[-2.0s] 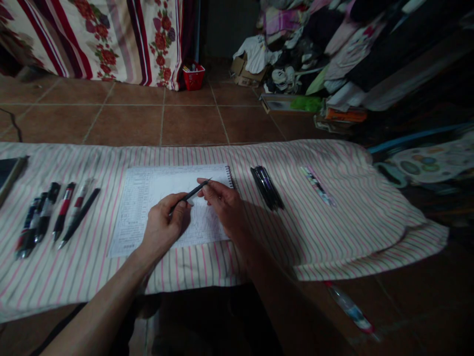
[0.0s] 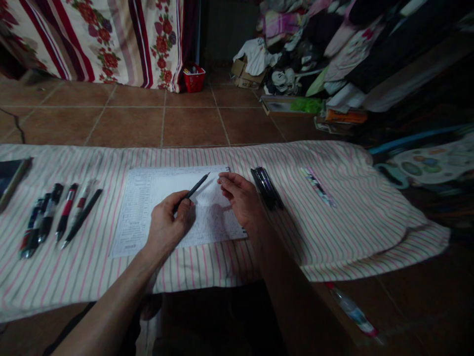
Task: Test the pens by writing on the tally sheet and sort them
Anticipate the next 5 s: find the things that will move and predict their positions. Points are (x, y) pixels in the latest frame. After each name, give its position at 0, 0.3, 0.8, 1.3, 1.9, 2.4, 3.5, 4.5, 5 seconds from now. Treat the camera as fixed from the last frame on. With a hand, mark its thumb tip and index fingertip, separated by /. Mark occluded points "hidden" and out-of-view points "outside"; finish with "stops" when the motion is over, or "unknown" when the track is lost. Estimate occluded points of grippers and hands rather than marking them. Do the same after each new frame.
black pen barrel: (190, 193) (196, 194) (196, 195) (197, 196) (198, 199) stops
left hand: (189, 201)/(192, 195) (194, 202)/(198, 196) (194, 202)/(198, 196) (194, 203)/(198, 197) (195, 206)/(198, 200) stops
right hand: (220, 180)/(221, 177) (219, 184)/(220, 178) (218, 184)/(220, 178) (225, 180)/(226, 176) (229, 178)/(229, 176) (230, 178)/(230, 174) (224, 181)/(222, 178) (221, 184)/(220, 182) (219, 187)/(218, 183)

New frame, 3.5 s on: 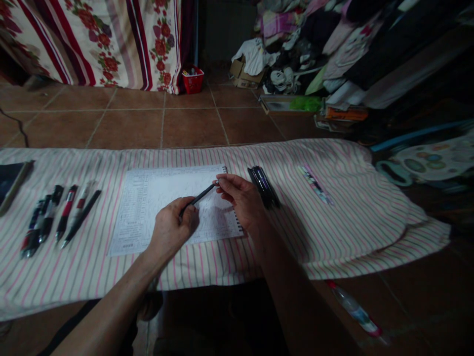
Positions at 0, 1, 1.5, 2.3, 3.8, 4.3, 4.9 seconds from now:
left hand: (193, 206)/(196, 201) (191, 207)/(196, 201) (190, 206)/(195, 199) (190, 207)/(195, 203) (194, 208)/(198, 205) (199, 203)/(201, 208) (203, 206)/(204, 213)
right hand: (219, 180)/(217, 177) (215, 182)/(215, 181) (213, 186)/(213, 182) (213, 190)/(212, 187) (214, 186)/(217, 203) (215, 187)/(210, 182) (214, 186)/(210, 182)

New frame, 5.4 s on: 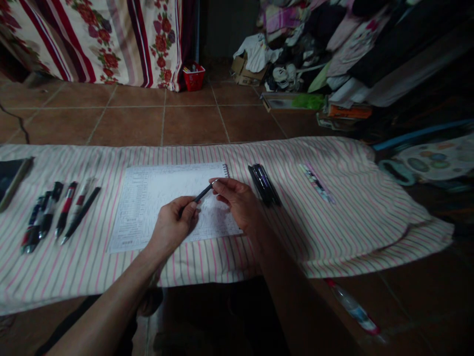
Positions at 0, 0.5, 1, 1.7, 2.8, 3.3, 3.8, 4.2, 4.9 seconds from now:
black pen barrel: (197, 200) (198, 199) (200, 201) (200, 199) (204, 212) (204, 212) (204, 203) (205, 209) (204, 202)
left hand: (198, 204)/(200, 205) (200, 205)/(201, 202) (204, 203)/(205, 209) (204, 202)/(205, 207) (211, 208)/(215, 213) (212, 206)/(213, 213) (211, 201)/(211, 209) (211, 204)/(213, 214) (210, 203)/(211, 206)

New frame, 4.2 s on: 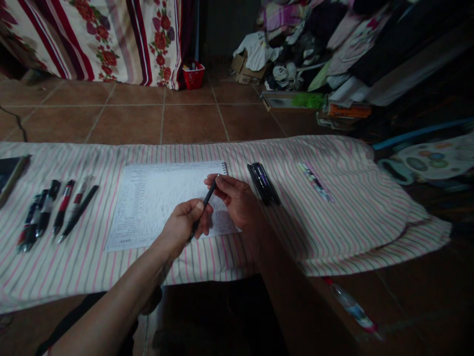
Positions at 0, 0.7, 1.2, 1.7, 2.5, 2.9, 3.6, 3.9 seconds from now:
black pen barrel: (203, 208) (202, 201) (202, 206) (203, 207) (204, 204) (204, 203) stops
right hand: (216, 178)/(211, 178) (216, 175)/(210, 175) (218, 174)/(209, 175) (219, 174)/(216, 175) (223, 172)/(218, 170) stops

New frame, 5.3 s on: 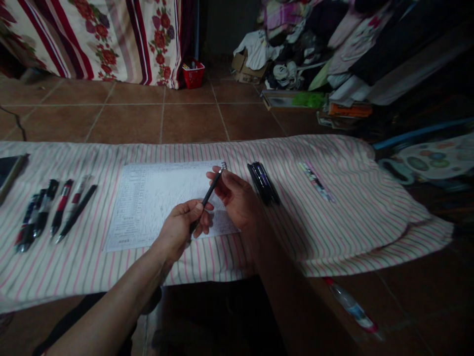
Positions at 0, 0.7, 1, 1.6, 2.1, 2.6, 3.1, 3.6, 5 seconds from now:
black pen barrel: (205, 202) (204, 205) (204, 202) (208, 194) (206, 194) (204, 196) (201, 198) (201, 197) (208, 190)
silver pen tip cone: (221, 170) (221, 173) (221, 173) (233, 171) (232, 170) (222, 173) (220, 176) (221, 177) (234, 169)
left hand: (208, 204)/(212, 210) (207, 206)/(213, 213) (209, 202)/(210, 213) (194, 199)/(206, 202) (202, 204)/(206, 201) (208, 204)/(208, 208) (205, 204)/(207, 211) (202, 204)/(203, 210) (203, 197)/(204, 207)
right hand: (223, 172)/(216, 169) (223, 172)/(219, 170) (222, 172)/(220, 172) (235, 168)/(232, 168) (233, 167)/(231, 168) (222, 172)/(223, 167) (220, 173)/(217, 169) (220, 174)/(219, 172) (233, 168)/(231, 166)

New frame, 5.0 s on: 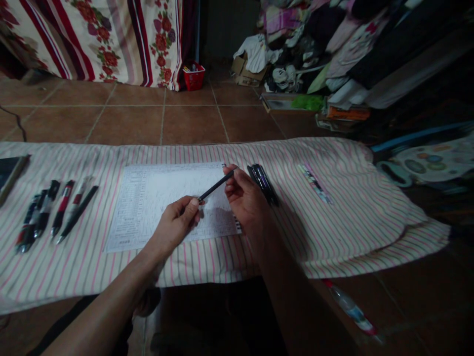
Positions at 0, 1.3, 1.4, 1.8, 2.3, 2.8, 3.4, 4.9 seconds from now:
silver pen tip cone: (234, 171) (223, 174) (220, 175) (227, 172) stops
right hand: (233, 170)/(231, 168) (223, 173)/(220, 169) (220, 175)/(218, 171) (226, 171)/(225, 169) (226, 171)/(225, 169) stops

